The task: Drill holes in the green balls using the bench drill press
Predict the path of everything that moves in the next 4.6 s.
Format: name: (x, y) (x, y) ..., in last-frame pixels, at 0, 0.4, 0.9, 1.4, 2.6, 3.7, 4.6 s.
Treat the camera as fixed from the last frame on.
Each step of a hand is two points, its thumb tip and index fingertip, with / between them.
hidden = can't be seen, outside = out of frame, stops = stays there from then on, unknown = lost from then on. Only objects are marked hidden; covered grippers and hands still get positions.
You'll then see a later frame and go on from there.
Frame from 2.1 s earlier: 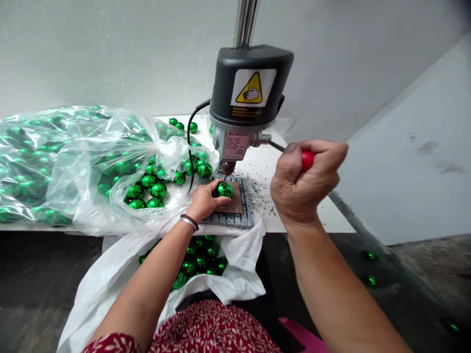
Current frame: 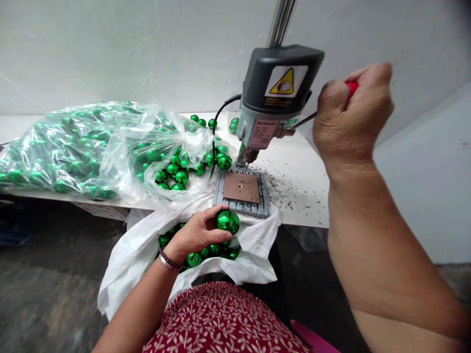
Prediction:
drill press lever with red knob: (350, 89) (349, 95) (351, 96) (347, 100) (348, 101) (340, 130) (320, 160)
shiny green ball: (224, 162) (224, 162) (225, 161) (228, 167) (235, 178) (243, 180) (244, 182)
left hand: (233, 235)/(233, 209) (216, 200)/(217, 188) (230, 163)/(224, 158) (236, 170)/(228, 159) (239, 185)/(235, 172) (248, 190)/(245, 172) (248, 190)/(246, 175)
right hand: (331, 84)/(334, 85) (328, 89)/(333, 91) (331, 88)/(334, 94) (325, 90)/(332, 96) (332, 88)/(339, 97) (324, 117)/(328, 122) (303, 150)/(310, 151)

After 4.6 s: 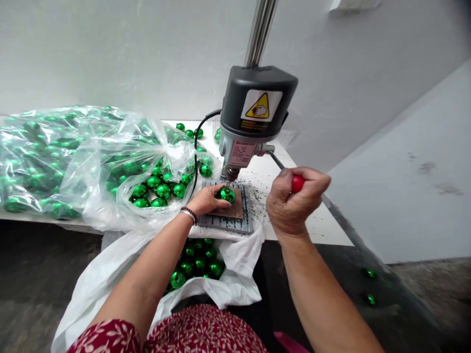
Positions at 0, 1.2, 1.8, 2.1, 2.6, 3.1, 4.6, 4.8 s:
drill press lever with red knob: (297, 183) (319, 126) (318, 129) (318, 130) (320, 134) stops
shiny green ball: (227, 196) (209, 223) (199, 229) (200, 232) hidden hidden hidden hidden
shiny green ball: (179, 191) (179, 191) (179, 191) (179, 191) (178, 191) (176, 181) (221, 193) (225, 194)
left hand: (231, 206)/(229, 189) (215, 238)/(213, 212) (195, 229)/(198, 211) (198, 236)/(199, 215) (170, 196)/(177, 187) (181, 191)/(178, 175) (226, 202)/(224, 184) (230, 205)/(227, 186)
right hand: (280, 173)/(287, 173) (297, 118)/(304, 121) (300, 123)/(304, 124) (301, 123)/(305, 125) (303, 125)/(304, 127) (305, 123)/(306, 127) stops

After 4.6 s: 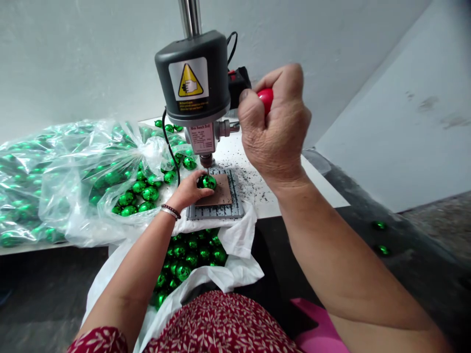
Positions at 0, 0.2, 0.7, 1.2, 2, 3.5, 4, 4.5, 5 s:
drill press lever with red knob: (265, 99) (265, 101) (265, 112) (265, 140) (256, 168) (271, 101) (267, 104) stops
shiny green ball: (150, 194) (150, 194) (150, 194) (150, 194) (150, 194) (163, 186) (193, 193) (198, 194) (198, 183)
left hand: (212, 191)/(207, 175) (216, 194)/(212, 175) (217, 194)/(212, 175) (217, 194)/(212, 176) (217, 194)/(213, 177) (170, 195)/(164, 178) (181, 182)/(189, 178) (186, 180)/(200, 185) (205, 186)/(199, 174)
right hand: (245, 88)/(255, 96) (244, 89)/(254, 98) (246, 105)/(255, 109) (247, 128)/(255, 130) (241, 160)/(250, 158) (248, 93)/(256, 98) (247, 99)/(255, 102) stops

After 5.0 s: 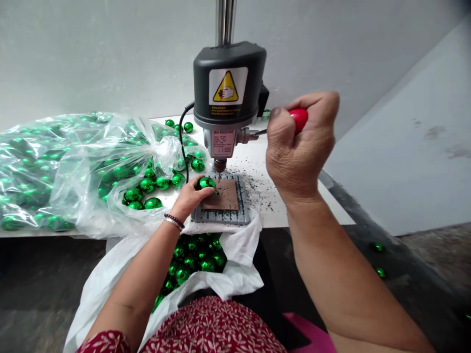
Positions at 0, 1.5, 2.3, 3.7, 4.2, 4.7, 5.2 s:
drill press lever with red knob: (298, 120) (297, 119) (293, 145) (294, 137) (297, 122) (294, 71) (298, 74)
shiny green ball: (206, 185) (217, 189) (220, 189) (220, 188) (221, 189) (214, 194) (199, 285)
left hand: (213, 189)/(208, 177) (221, 196)/(218, 178) (223, 198)/(220, 179) (223, 197)/(219, 185) (223, 196)/(218, 190) (217, 202)/(213, 193) (152, 200)/(153, 195)
right hand: (278, 108)/(282, 114) (280, 109)/(283, 114) (273, 128)/(280, 135) (273, 128)/(279, 135) (277, 102)/(282, 115) (276, 66)/(281, 84) (275, 73)/(275, 85)

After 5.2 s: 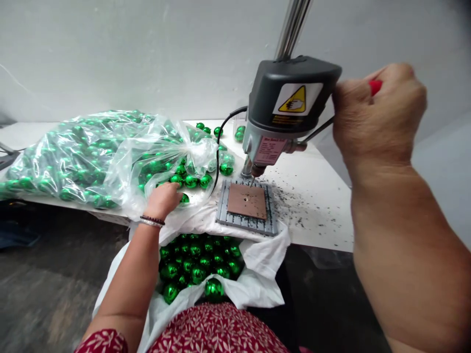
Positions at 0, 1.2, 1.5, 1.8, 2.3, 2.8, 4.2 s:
drill press lever with red knob: (375, 87) (377, 87) (377, 88) (378, 92) (379, 96) (367, 147) (379, 110)
shiny green ball: (182, 199) (242, 187) (245, 191) (248, 194) (248, 193) (248, 194) (241, 196)
left hand: (183, 194)/(183, 190) (249, 191)/(244, 185) (251, 197)/(244, 185) (252, 203)/(246, 185) (253, 204)/(248, 187) (253, 204)/(246, 185) (249, 207)/(243, 195)
right hand: (346, 85)/(342, 97) (352, 81)/(369, 91) (352, 82)/(370, 93) (354, 83)/(371, 94) (351, 89)/(370, 100) (351, 133)/(348, 141) (352, 100)/(365, 110)

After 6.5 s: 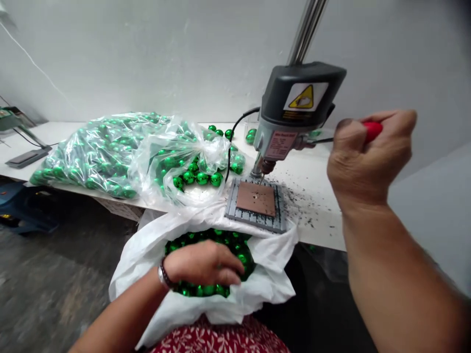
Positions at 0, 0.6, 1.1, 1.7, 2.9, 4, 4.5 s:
drill press lever with red knob: (371, 131) (374, 135) (370, 128) (373, 131) (373, 135) (354, 169) (349, 174)
shiny green ball: (202, 178) (202, 180) (243, 188) (252, 188) (257, 192) stops
left hand: (236, 274)/(241, 270) (202, 187)/(204, 177) (251, 189)/(246, 187) (259, 190)/(255, 183) (263, 201)/(258, 183) (263, 202)/(261, 186) (264, 202)/(260, 187)
right hand: (342, 125)/(355, 124) (340, 127)/(352, 128) (352, 118)/(357, 125) (352, 119)/(355, 123) (349, 123)/(355, 130) (336, 158)/(337, 163) (333, 159)/(337, 163)

